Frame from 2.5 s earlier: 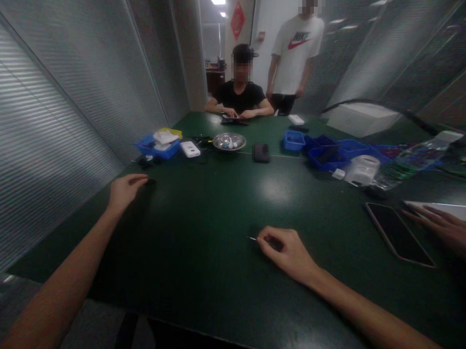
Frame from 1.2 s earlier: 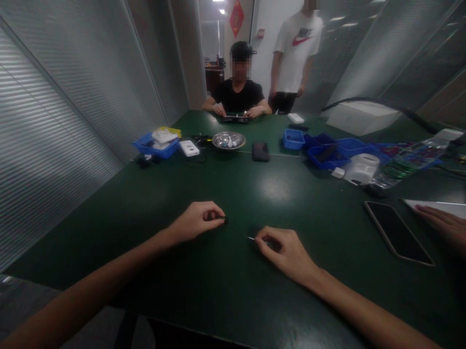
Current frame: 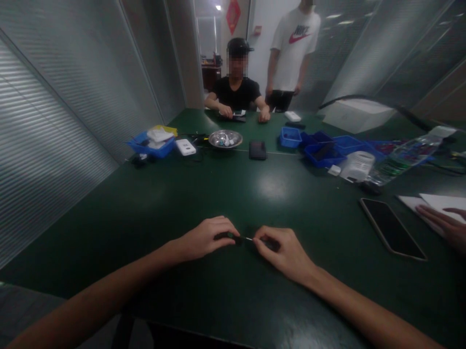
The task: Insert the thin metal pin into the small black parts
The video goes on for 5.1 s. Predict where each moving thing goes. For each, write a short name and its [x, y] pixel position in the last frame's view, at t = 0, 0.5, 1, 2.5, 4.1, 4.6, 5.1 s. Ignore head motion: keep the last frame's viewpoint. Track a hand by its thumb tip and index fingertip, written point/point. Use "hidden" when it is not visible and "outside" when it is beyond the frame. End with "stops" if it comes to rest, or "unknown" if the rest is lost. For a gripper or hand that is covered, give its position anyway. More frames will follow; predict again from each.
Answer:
small black part: [236, 238] [231, 237] [223, 239] [149, 183] stops
left hand: [236, 245]/[242, 240] [240, 247]/[244, 242] [221, 245]/[230, 239] [132, 185]/[134, 178] [143, 178]/[143, 174] [149, 182]/[148, 178] [149, 181]/[147, 178]
right hand: [256, 241]/[255, 247] [247, 241]/[246, 246] [257, 241]/[256, 246] stops

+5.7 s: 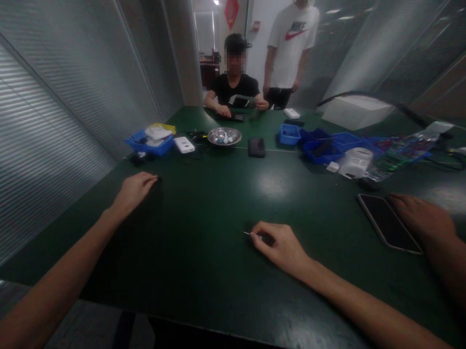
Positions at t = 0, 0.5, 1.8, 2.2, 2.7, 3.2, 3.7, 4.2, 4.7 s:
small black part: [158, 179] [236, 226] [174, 191] [135, 178] [137, 177] [137, 177] [137, 177] [164, 182] [240, 221]
left hand: [157, 182]/[159, 179] [238, 231]/[241, 227] [170, 195]/[178, 190] [133, 183]/[129, 174] [131, 177]/[127, 175] [139, 178]/[135, 174] [140, 178]/[135, 174] [165, 185]/[165, 181] [243, 227]/[247, 222]

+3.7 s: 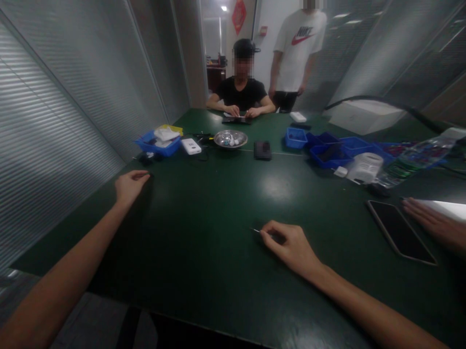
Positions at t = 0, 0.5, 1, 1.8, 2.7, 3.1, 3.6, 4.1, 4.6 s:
small black part: [148, 176] [174, 182] [248, 223] [247, 226] [246, 224] [228, 213] [169, 177] [163, 177] [163, 178]
left hand: [151, 177]/[146, 174] [174, 185]/[175, 181] [251, 229]/[255, 224] [250, 233]/[255, 227] [249, 233]/[257, 220] [224, 217]/[231, 213] [170, 180]/[171, 174] [157, 179]/[162, 175] [154, 173]/[155, 170]

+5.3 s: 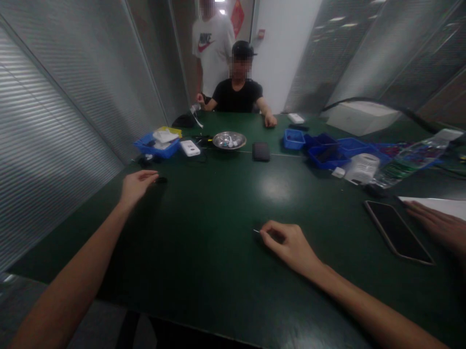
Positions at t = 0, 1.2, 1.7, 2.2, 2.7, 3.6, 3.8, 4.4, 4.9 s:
small black part: [162, 180] [162, 180] [162, 180] [162, 180] [163, 181] [243, 225] [242, 226] [240, 227] [234, 232]
left hand: [159, 177]/[158, 173] [163, 181]/[161, 177] [162, 180]/[161, 177] [161, 180]/[161, 177] [165, 180]/[165, 181] [241, 231]/[248, 219] [243, 232]/[247, 227] [244, 235]/[248, 230] [232, 235]/[243, 234]

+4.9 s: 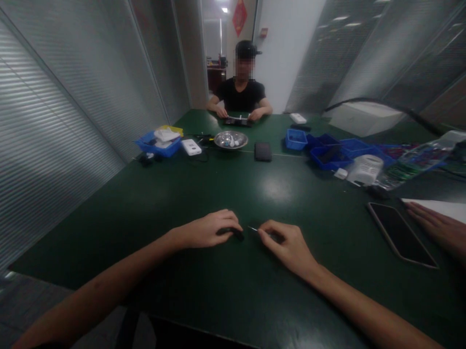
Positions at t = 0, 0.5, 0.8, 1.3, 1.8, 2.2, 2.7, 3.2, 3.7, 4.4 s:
small black part: [237, 233] [172, 179] [173, 179] [173, 179] [173, 179] [173, 179] [173, 179] hidden hidden [175, 175]
left hand: [234, 236]/[245, 235] [170, 182]/[174, 177] [163, 184]/[161, 183] [166, 178]/[165, 174] [173, 178]/[172, 175] [173, 178]/[171, 175] [173, 178]/[174, 177] [175, 180]/[176, 176] [177, 181]/[177, 176] [171, 177]/[174, 175]

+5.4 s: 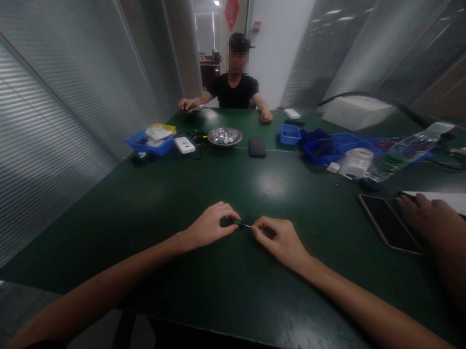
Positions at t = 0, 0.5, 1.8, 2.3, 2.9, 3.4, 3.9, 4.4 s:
thin metal pin: [248, 226] [246, 228] [243, 228] [248, 220] [257, 213] stops
small black part: [237, 222] [236, 223] [239, 228] [234, 225] [238, 224] [168, 175] stops
left hand: [238, 227]/[242, 222] [238, 229]/[242, 226] [239, 230]/[245, 230] [238, 231]/[248, 203] [239, 230]/[244, 226] [172, 178]/[173, 174] [160, 177]/[161, 173] [158, 174]/[158, 173]
right hand: [254, 229]/[253, 234] [250, 229]/[249, 235] [248, 233]/[247, 234] [253, 224]/[252, 228] [262, 215]/[261, 221] stops

